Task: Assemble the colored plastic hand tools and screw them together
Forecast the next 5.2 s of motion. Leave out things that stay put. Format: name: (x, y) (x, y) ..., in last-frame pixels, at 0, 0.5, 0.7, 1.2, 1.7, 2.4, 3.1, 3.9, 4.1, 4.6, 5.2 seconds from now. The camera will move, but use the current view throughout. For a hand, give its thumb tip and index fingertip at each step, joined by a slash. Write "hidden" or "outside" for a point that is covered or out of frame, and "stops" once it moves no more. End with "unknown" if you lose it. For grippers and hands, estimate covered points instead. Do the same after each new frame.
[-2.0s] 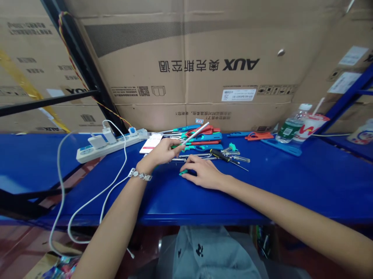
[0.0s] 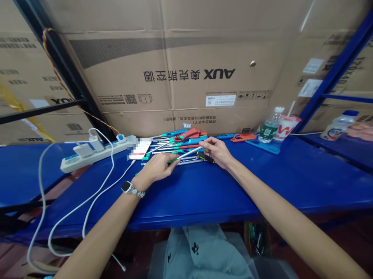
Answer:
green long-neck lighter: (171, 162) (173, 160) (172, 161) (171, 164) (173, 162) (172, 160) (175, 158) (181, 160) (181, 160) (182, 160) (175, 142)
small teal collar: (202, 146) (203, 141) (203, 143) (201, 144) (205, 146) (205, 147) (199, 150) (184, 157) (183, 157) (182, 156) (169, 134)
left hand: (180, 160)/(178, 165) (178, 158)/(177, 162) (177, 159)/(178, 160) (176, 160)/(177, 160) (178, 159)/(179, 157) (178, 159)/(179, 155) (180, 158)/(181, 155) (178, 164)/(181, 148) (179, 163)/(182, 148) (180, 161)/(183, 149) (173, 127)/(180, 141)
right hand: (200, 142)/(204, 145) (203, 134)/(201, 139) (201, 139)/(205, 143) (201, 140)/(204, 146) (201, 137)/(206, 147) (202, 137)/(212, 152) (195, 143)/(201, 156) (181, 154)/(189, 157) (178, 156)/(186, 158) (175, 152)/(184, 157) (176, 160)/(180, 164)

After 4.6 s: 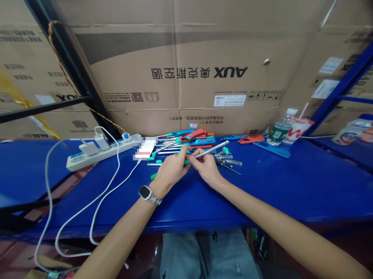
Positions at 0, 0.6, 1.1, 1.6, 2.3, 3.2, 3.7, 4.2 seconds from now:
green long-neck lighter: (189, 160) (182, 142) (174, 155) (176, 174) stops
small teal collar: (191, 158) (178, 135) (167, 152) hidden hidden hidden hidden hidden
black and yellow screwdriver: (222, 164) (222, 164) (222, 164) (222, 164) (215, 158) (191, 142) (193, 145) (199, 143)
left hand: (187, 162)/(190, 150) (182, 128)/(188, 142) (174, 145)/(178, 161) (181, 158)/(169, 174) (197, 151)/(186, 164) (188, 146)/(187, 144) (179, 148)/(179, 152) (181, 157)/(183, 155)
right hand: (185, 154)/(192, 159) (185, 162)/(188, 166) (194, 163)/(191, 167) (192, 177)/(190, 170) (209, 159)/(212, 156) (185, 135)/(191, 137) (188, 143)/(193, 139) (198, 135)/(201, 134)

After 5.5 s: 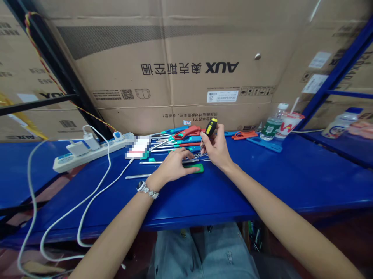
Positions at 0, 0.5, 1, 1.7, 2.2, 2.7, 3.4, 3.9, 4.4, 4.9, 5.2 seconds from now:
green long-neck lighter: (173, 170) (165, 172) stops
black and yellow screwdriver: (207, 135) (200, 140) (196, 142) (193, 143) (192, 143) (194, 141) (191, 142) stops
left hand: (199, 169)/(195, 160) (188, 172)/(184, 168) (187, 172)/(184, 168) (187, 171)/(184, 168) (191, 155)/(188, 151) (202, 131)/(199, 130) (196, 127)/(200, 134) (199, 127)/(203, 131) (195, 127)/(199, 130) (193, 125)/(199, 131) (203, 129)/(194, 131)
right hand: (200, 133)/(206, 129) (194, 139)/(198, 133) (189, 142)/(194, 133) (187, 144)/(191, 134) (186, 145)/(190, 140) (184, 147)/(188, 146) (188, 145)/(189, 148) (186, 146)/(189, 149) (187, 146)/(187, 149) (186, 146)/(186, 148) (184, 146)/(193, 146)

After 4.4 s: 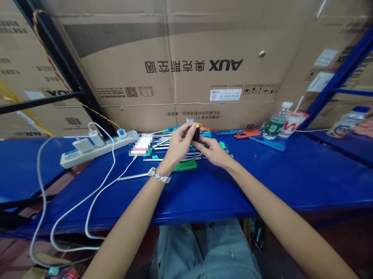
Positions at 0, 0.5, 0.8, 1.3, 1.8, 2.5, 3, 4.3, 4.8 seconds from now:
left hand: (199, 124)/(203, 128) (196, 123)/(202, 129) (206, 127)/(198, 128) (207, 129)/(197, 129) (206, 128)/(198, 129) (192, 168)/(191, 164) stops
right hand: (190, 143)/(190, 147) (189, 144)/(189, 145) (187, 143)/(196, 144) (187, 144)/(195, 145) (185, 145)/(198, 147) (184, 143)/(189, 141) (185, 146)/(195, 144) (188, 141)/(189, 144) (185, 144)/(196, 146)

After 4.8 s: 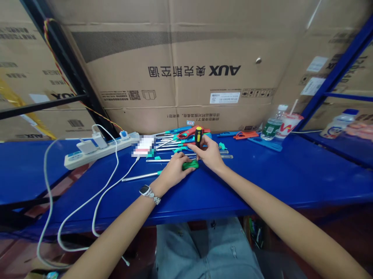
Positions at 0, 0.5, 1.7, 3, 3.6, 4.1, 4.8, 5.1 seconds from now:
green long-neck lighter: (170, 170) (171, 170) (181, 125) (181, 135) stops
small teal collar: (160, 173) hidden (173, 128) (176, 138) stops
black and yellow screwdriver: (198, 143) (210, 158) stops
blue handle shell half: (227, 135) (227, 135) hidden (229, 131) (227, 128) (193, 169) (188, 172) (188, 171)
blue handle shell half: hidden hidden hidden (228, 130) (225, 129) (192, 166) (188, 166) (189, 161)
left hand: (195, 168)/(193, 165) (196, 172)/(193, 161) (173, 128)/(175, 128) (221, 135)/(223, 131) (214, 130)/(216, 131) (177, 173)/(181, 170) (181, 171)/(180, 170) (179, 163)/(182, 160)
right hand: (188, 144)/(198, 146) (205, 155)/(213, 162) (198, 123)/(194, 121) (236, 139)/(231, 131) (230, 134)/(226, 128) (197, 172)/(190, 165) (196, 172)/(192, 165) (198, 160)/(195, 160)

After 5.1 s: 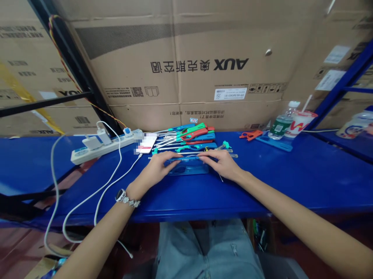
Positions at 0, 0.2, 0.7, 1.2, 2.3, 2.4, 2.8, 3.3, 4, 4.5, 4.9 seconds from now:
black and yellow screwdriver: (214, 164) (214, 164) (214, 164) (214, 164) (214, 164) (214, 164) (212, 158) (193, 160) stops
blue handle shell half: (190, 170) (190, 170) (190, 170) (183, 149) (193, 174) stops
blue handle shell half: (190, 160) (190, 158) (185, 152) (203, 141) (193, 146) (196, 146) (197, 145) hidden hidden hidden hidden
thin metal tube with wires: hidden hidden hidden (192, 155) (192, 155) (192, 155) (196, 148) (193, 145) stops
left hand: (180, 161)/(184, 158) (181, 156)/(184, 152) (167, 148)/(167, 148) (175, 155)/(174, 159) (185, 154)/(186, 154) (188, 154)/(190, 152) (187, 148)/(190, 148) (183, 145)/(185, 146) (181, 143)/(184, 143) (178, 145)/(182, 144) (180, 148)/(181, 148)
right hand: (200, 158)/(196, 158) (200, 153)/(196, 153) (198, 172)/(199, 174) (212, 146)/(213, 147) (200, 147)/(196, 144) (202, 146)/(198, 143) (206, 155)/(204, 147) (201, 165)/(195, 161) (207, 150)/(200, 144) (204, 149)/(199, 150) (204, 147)/(202, 146)

